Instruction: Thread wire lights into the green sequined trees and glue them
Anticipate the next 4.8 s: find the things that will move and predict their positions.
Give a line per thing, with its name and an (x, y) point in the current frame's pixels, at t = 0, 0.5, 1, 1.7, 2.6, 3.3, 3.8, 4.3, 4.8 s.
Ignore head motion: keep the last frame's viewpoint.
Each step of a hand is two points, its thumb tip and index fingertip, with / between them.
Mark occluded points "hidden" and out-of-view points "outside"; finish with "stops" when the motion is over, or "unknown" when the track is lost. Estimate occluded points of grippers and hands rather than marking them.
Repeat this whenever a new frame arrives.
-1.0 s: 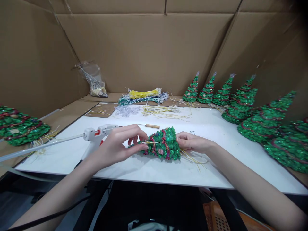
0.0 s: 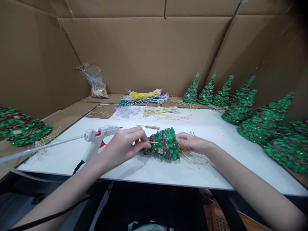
yellow wire light: (153, 142) (153, 143) (154, 142) (153, 141) (156, 142) (157, 142) (188, 157) (189, 159) (189, 161)
left hand: (148, 143)/(146, 146) (149, 143)/(145, 148) (146, 138)/(146, 145) (148, 140)/(148, 143) (146, 138)/(150, 145) (152, 143)/(153, 143) (150, 142)/(146, 147) (154, 144)/(149, 146) (156, 144)/(149, 146)
right hand: (175, 140)/(182, 148) (175, 141)/(181, 149) (175, 141)/(181, 149) (175, 141)/(181, 150) (175, 141)/(182, 149) (176, 136)/(183, 146) (175, 138)/(182, 146) (170, 150)/(172, 151) (172, 152)/(180, 149)

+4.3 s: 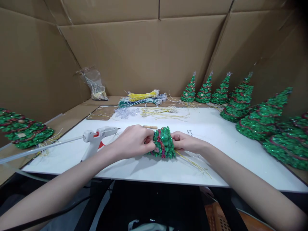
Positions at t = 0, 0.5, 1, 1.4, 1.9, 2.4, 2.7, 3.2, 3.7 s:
yellow wire light: (184, 157) (184, 159) (183, 159) (180, 158) (180, 158) (180, 159) (180, 161) (180, 163) (180, 164)
left hand: (150, 143)/(145, 146) (152, 143)/(144, 145) (148, 143)/(143, 147) (147, 142)/(150, 143) (146, 142)/(148, 143) (146, 141)/(148, 142) (148, 138)/(149, 140) (145, 138)/(148, 140) (108, 162)/(113, 156)
right hand: (166, 149)/(168, 150) (168, 151)/(175, 147) (167, 151)/(173, 148) (166, 151)/(172, 148) stops

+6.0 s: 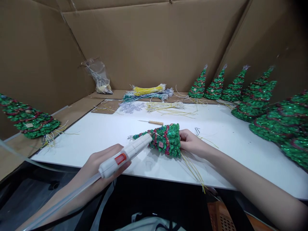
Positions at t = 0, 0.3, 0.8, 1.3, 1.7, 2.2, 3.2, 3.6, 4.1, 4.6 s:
left hand: (128, 160)/(126, 164) (129, 161)/(124, 168) stops
right hand: (170, 148)/(180, 146) (169, 147)/(177, 146) (169, 148)/(175, 147) (168, 148)/(177, 147) (168, 148)/(176, 147) (168, 147)/(174, 148) (168, 147)/(174, 146) (168, 148)/(176, 147) (168, 147)/(174, 146) (167, 146)/(171, 147)

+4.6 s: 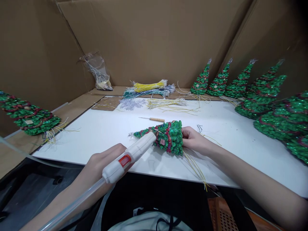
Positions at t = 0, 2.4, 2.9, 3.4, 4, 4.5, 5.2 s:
white hot glue gun: (128, 158) hidden (101, 131) stops
right hand: (170, 144)/(173, 144) (170, 144)/(173, 144) (171, 144)/(173, 144) (172, 145)/(180, 144) (174, 146)/(180, 144) (174, 143)/(177, 144) (172, 142)/(178, 143)

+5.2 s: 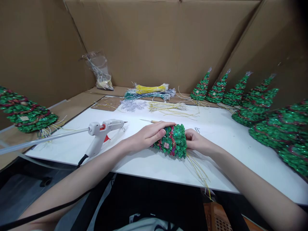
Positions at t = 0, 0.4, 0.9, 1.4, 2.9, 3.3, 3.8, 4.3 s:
yellow wire light: (194, 166) (195, 166) (196, 166) (196, 165) (199, 164) stops
left hand: (168, 132)/(177, 125) (169, 131)/(177, 126) (168, 135)/(178, 125) (169, 135)/(178, 126) (155, 136)/(163, 138) stops
right hand: (174, 146)/(180, 147) (173, 148)/(177, 146) (173, 146)/(177, 146) (173, 146)/(181, 147) (182, 139)/(186, 145) (184, 135)/(188, 145) (183, 134)/(181, 145) (184, 135)/(187, 143)

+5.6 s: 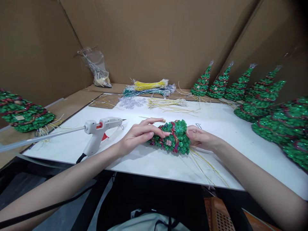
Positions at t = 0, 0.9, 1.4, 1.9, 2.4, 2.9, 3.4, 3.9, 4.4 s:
left hand: (154, 136)/(165, 138) (154, 140)/(167, 138) (154, 141)/(167, 141) (156, 140)/(166, 141) (153, 140)/(166, 138) (155, 141)/(169, 138) (157, 140)/(170, 138) (158, 139)/(171, 138) (150, 127)/(158, 125)

